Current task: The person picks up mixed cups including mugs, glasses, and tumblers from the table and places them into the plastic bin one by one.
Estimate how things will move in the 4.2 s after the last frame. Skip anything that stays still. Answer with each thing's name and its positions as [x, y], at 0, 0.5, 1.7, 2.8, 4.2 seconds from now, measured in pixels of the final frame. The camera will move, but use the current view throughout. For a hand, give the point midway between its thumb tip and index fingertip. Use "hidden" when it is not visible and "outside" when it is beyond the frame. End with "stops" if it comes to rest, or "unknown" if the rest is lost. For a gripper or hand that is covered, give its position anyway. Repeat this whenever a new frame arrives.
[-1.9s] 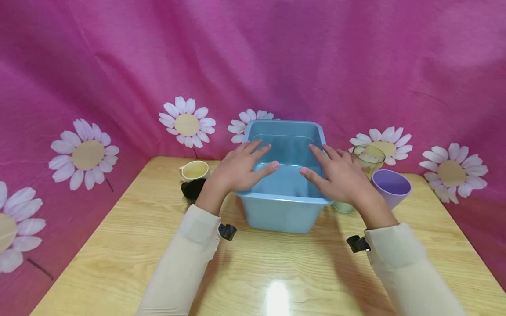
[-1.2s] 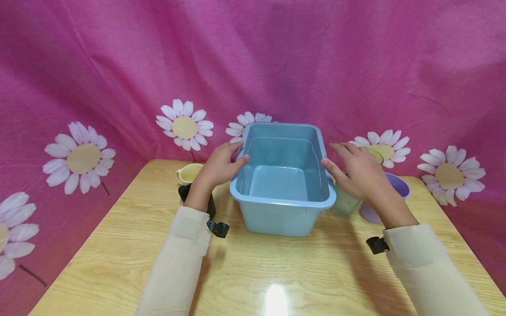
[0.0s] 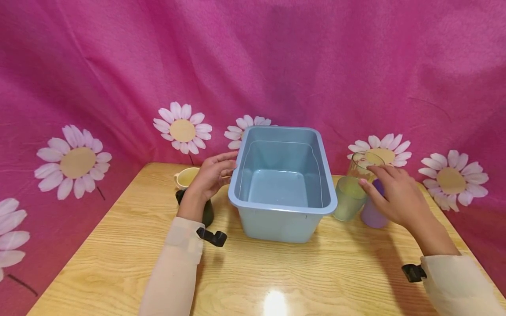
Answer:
purple plastic cup: [376, 207] [376, 207] [377, 203] [385, 197] [368, 139]
right hand: [361, 174] [370, 184] [373, 187] [385, 177] [362, 117]

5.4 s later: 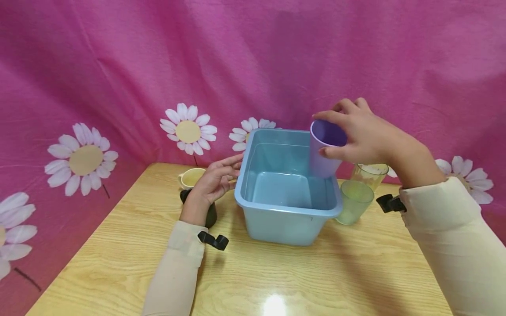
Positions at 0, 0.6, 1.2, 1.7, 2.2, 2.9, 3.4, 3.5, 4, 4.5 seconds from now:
purple plastic cup: [326, 148] [315, 167] [308, 182] [303, 188] [299, 191] [300, 195] [299, 196] [299, 195] [301, 195] [304, 196]
right hand: [317, 136] [307, 155] [301, 170] [296, 178] [294, 188] [295, 196] [294, 198] [294, 197] [296, 194] [297, 182]

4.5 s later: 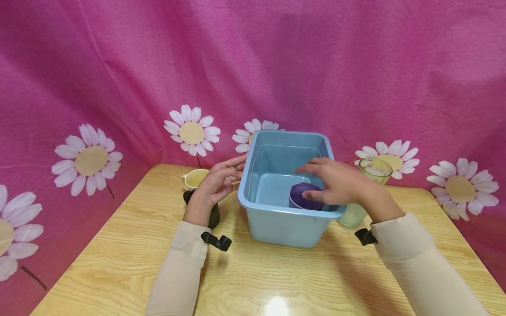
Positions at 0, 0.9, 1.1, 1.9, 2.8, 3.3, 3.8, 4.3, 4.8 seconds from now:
translucent teal tumbler: [353, 215] [353, 215] [353, 215] [353, 215] [354, 205] [354, 206] [355, 208] [356, 208] [358, 200]
right hand: [301, 183] [338, 172] [345, 174] [355, 185] [350, 193] [349, 193] [348, 194] [350, 193] [352, 186]

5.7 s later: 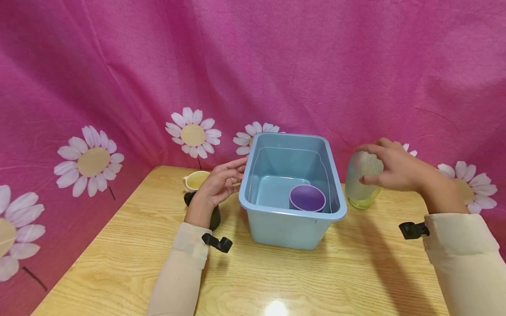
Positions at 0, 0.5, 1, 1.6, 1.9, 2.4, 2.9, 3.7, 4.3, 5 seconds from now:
translucent teal tumbler: [363, 176] [366, 162] [357, 153] [344, 147] [336, 148] [320, 151] [312, 158] [303, 172] [303, 175] [303, 177]
right hand: [356, 165] [358, 153] [350, 144] [337, 139] [329, 140] [314, 143] [306, 150] [299, 167] [301, 174] [301, 178]

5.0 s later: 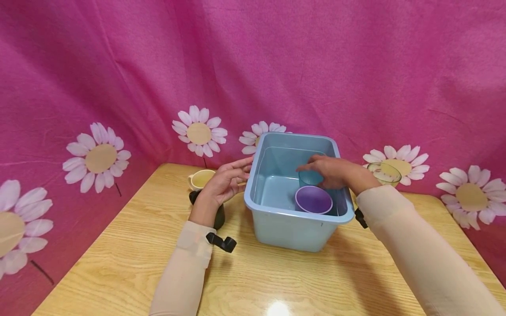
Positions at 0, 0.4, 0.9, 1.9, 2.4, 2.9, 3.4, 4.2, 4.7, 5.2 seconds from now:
clear yellow-green glass: [383, 176] [383, 176] [383, 176] [383, 176] [383, 176] [383, 176] [383, 176] [383, 176] [376, 189] [375, 188]
right hand: [307, 179] [308, 180] [307, 182] [307, 178] [311, 169] [321, 162] [340, 160] [365, 169] [370, 171] [369, 171]

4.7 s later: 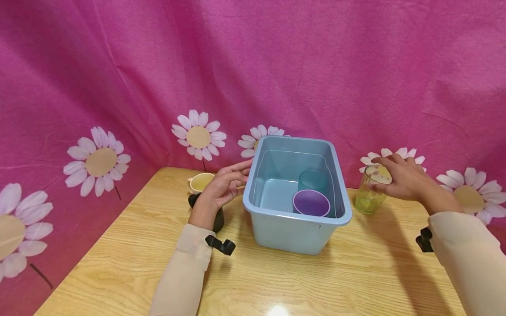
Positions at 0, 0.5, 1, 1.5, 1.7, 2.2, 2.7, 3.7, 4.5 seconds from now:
clear yellow-green glass: [372, 190] [373, 189] [371, 189] [372, 191] [371, 191] [373, 189] [376, 182] [385, 162] [391, 144]
right hand: [367, 173] [367, 173] [365, 175] [365, 177] [366, 177] [368, 174] [369, 168] [371, 151] [373, 131]

